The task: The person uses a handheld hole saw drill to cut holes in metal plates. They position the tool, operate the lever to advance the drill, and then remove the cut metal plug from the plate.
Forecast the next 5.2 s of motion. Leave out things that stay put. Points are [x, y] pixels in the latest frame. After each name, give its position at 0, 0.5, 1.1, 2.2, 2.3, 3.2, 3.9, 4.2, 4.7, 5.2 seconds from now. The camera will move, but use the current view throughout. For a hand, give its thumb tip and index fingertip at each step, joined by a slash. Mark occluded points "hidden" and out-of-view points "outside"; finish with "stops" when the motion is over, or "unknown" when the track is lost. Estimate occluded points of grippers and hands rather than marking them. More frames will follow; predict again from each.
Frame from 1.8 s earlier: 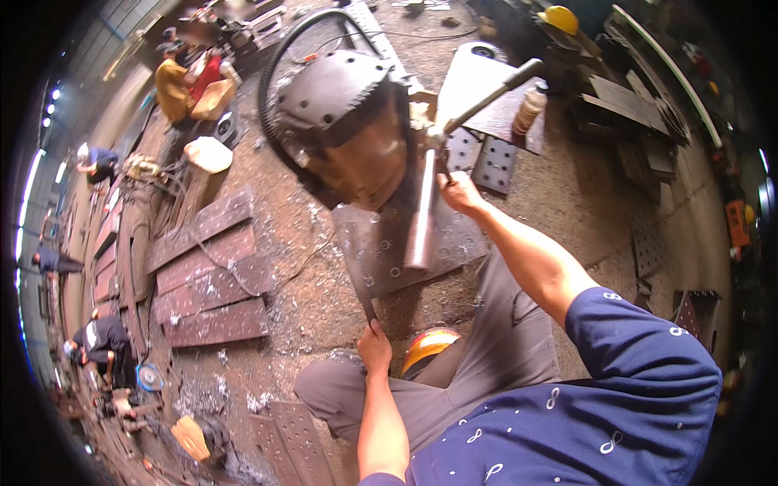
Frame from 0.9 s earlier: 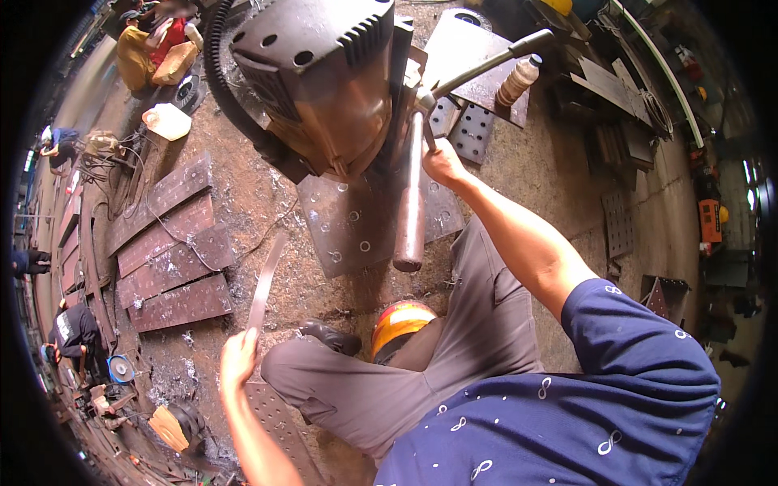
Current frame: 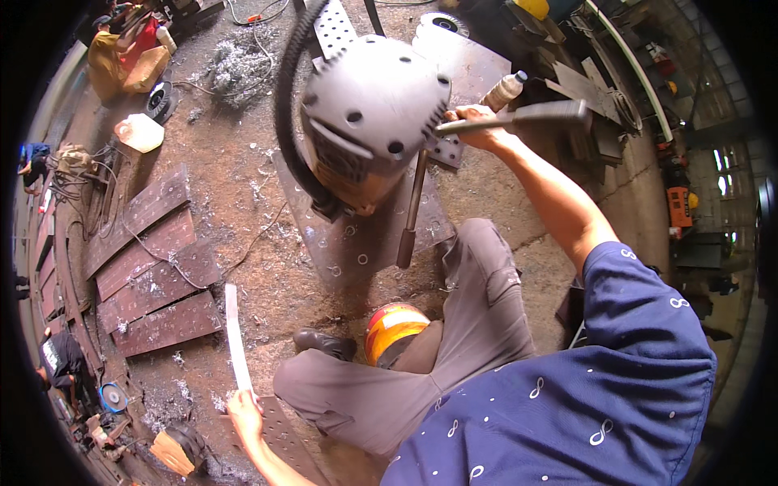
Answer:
flat metal strip: [236, 340] [251, 396] [330, 459] outside outside [229, 466] [96, 366] [94, 348] [175, 268] [240, 361]
left hand: [243, 391]/[256, 402] [268, 440]/[284, 446] [340, 469]/[360, 473] outside outside outside [124, 409]/[141, 409] [113, 393]/[121, 383] [152, 438]/[160, 439] [152, 450]/[157, 454]
right hand: [448, 122]/[452, 121] [509, 129]/[511, 124] [452, 213]/[456, 202] [465, 207]/[464, 203] [462, 209]/[461, 204] [474, 204]/[497, 197] [108, 391]/[128, 387] [116, 377]/[128, 366] [179, 285]/[189, 289] [254, 391]/[271, 394]

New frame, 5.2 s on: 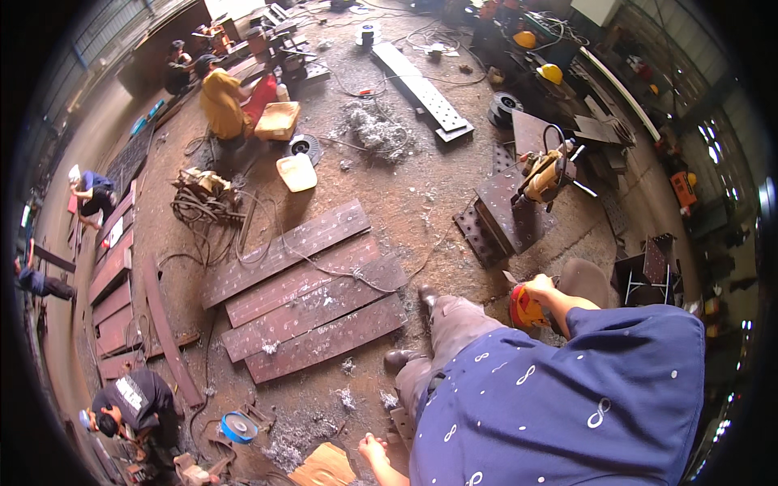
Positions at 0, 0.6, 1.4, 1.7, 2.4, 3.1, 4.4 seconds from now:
flat metal strip: [512, 279] [380, 288] [413, 222] [397, 273] [405, 277] [354, 299] [299, 350]
left hand: [366, 434]/[371, 436] [414, 424]/[418, 426] [417, 403]/[419, 404] [408, 393]/[409, 393] [377, 382]/[394, 378] [350, 399]/[371, 390] [347, 398]/[372, 389]
right hand: [527, 288]/[531, 291] [392, 297]/[396, 296] [408, 230]/[416, 238] [406, 288]/[407, 292] [405, 303]/[409, 302] [362, 321]/[363, 321] [324, 346]/[326, 346]

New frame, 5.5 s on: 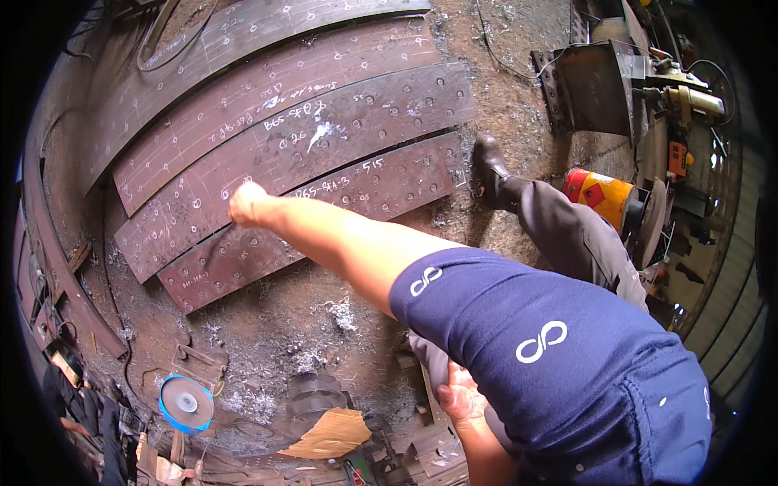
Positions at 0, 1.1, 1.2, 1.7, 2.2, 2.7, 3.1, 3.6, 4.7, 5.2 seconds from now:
flat metal strip: [219, 243] [629, 124] [639, 92] [637, 296] [668, 253] [655, 272] [635, 305] [670, 244] [624, 317] [646, 305]
left hand: [441, 376]/[464, 338] [420, 431]/[413, 424] [406, 443]/[400, 436] [347, 446]/[341, 437] [401, 424]/[382, 417] [579, 311]/[545, 316] [577, 269]/[548, 269] [640, 69]/[617, 61] [665, 100]/[652, 93] [681, 175]/[671, 170]
right hand: [244, 214]/[245, 214] [642, 156]/[641, 161] [657, 145]/[654, 148] [627, 340]/[622, 335] [657, 296]/[646, 297] [647, 303]/[639, 303] [625, 334]/[623, 341] [666, 270]/[664, 283] [620, 340]/[609, 343] [642, 320]/[631, 325]

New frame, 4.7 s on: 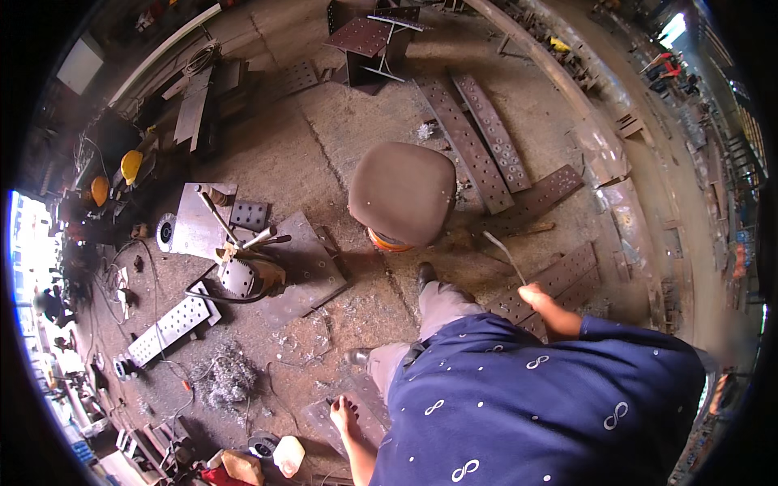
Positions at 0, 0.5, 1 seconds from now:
flat metal strip: [506, 255] [498, 186] [513, 222]
left hand: [342, 397]/[344, 398] [378, 373]/[379, 377] [351, 326]/[354, 330]
right hand: [521, 292]/[523, 294] [513, 218]/[518, 228] [525, 251]/[531, 260]

